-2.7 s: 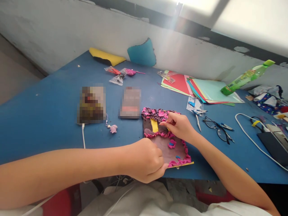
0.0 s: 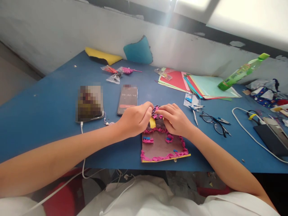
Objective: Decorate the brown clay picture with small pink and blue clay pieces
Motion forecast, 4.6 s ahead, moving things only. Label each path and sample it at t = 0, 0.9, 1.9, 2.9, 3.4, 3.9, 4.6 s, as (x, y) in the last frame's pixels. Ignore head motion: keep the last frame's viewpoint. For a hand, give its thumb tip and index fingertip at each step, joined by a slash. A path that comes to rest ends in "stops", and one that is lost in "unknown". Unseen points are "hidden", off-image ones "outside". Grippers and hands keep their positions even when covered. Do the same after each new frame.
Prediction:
left hand: (150, 109)/(152, 113) (157, 128)/(160, 131) (159, 149)/(155, 150) (159, 149)/(152, 150) (159, 129)/(163, 130) (161, 130)/(168, 123) (167, 166)/(164, 155)
right hand: (164, 117)/(155, 116) (191, 94)/(189, 106) (166, 110)/(171, 108) (158, 114)/(158, 108) (165, 121)/(163, 119) (161, 133)/(159, 137) (174, 109)/(169, 107)

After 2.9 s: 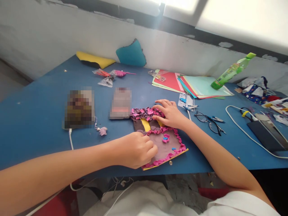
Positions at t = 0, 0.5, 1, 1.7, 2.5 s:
left hand: (152, 152)/(146, 154) (150, 132)/(155, 132) (153, 134)/(159, 125) (162, 170)/(158, 159) (158, 159)/(146, 160)
right hand: (152, 116)/(152, 109) (158, 123)/(155, 121) (153, 136)/(151, 140) (166, 111)/(161, 108) (166, 108)/(160, 107)

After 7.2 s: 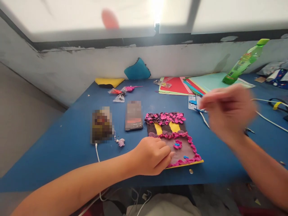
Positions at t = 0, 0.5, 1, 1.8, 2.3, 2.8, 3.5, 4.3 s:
lump of pink clay: hidden hidden hidden (157, 143) (154, 137) hidden hidden hidden
left hand: (173, 153)/(163, 160) (172, 153)/(161, 158) (172, 153)/(161, 159) (166, 136)/(168, 136) (164, 131)/(165, 130) (173, 159)/(158, 162) (172, 152)/(158, 155) (171, 149)/(160, 156)
right hand: (190, 103)/(192, 106) (170, 115)/(183, 117) (170, 119)/(174, 116) (166, 134)/(174, 136) (169, 131)/(169, 134) (175, 115)/(175, 118) (172, 116)/(172, 118) (175, 115)/(173, 119)

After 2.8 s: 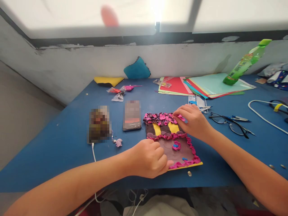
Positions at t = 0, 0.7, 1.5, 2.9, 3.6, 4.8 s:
left hand: (171, 161)/(156, 164) (170, 153)/(156, 157) (170, 151)/(158, 158) (166, 155)/(163, 159) (163, 148)/(165, 153) (165, 137)/(165, 135)
right hand: (174, 115)/(174, 118) (171, 117)/(171, 119) (174, 116)/(172, 119) (172, 119)/(171, 124) (165, 129)/(175, 132) (161, 134)/(169, 131)

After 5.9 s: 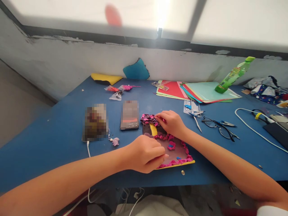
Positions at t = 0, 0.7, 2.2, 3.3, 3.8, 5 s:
left hand: (166, 155)/(156, 162) (166, 156)/(155, 163) (158, 129)/(154, 140) (164, 150)/(155, 155) stops
right hand: (156, 117)/(155, 119) (152, 123)/(152, 125) (168, 124)/(168, 129) (172, 119)/(174, 121) (174, 122)/(179, 123) (164, 124)/(164, 118)

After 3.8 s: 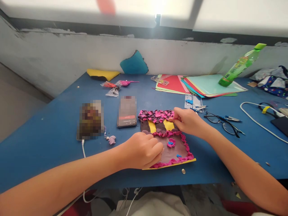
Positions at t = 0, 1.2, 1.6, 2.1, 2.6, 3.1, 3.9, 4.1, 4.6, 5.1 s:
lump of pink clay: hidden hidden hidden (156, 135) (158, 141) (161, 144) hidden hidden hidden hidden
left hand: (162, 149)/(152, 155) (162, 150)/(152, 155) (161, 145)/(156, 152) (161, 137)/(163, 142) (163, 146)/(162, 149) (162, 147)/(155, 157) (167, 157)/(155, 160) (166, 155)/(154, 159) stops
right hand: (173, 118)/(179, 119) (163, 121)/(163, 114) (168, 113)/(168, 113) (165, 137)/(158, 131) (167, 145)/(162, 141) (182, 137)/(179, 143) (165, 131)/(169, 132) (165, 129)/(167, 131) (164, 129)/(173, 138) (160, 133)/(165, 136)

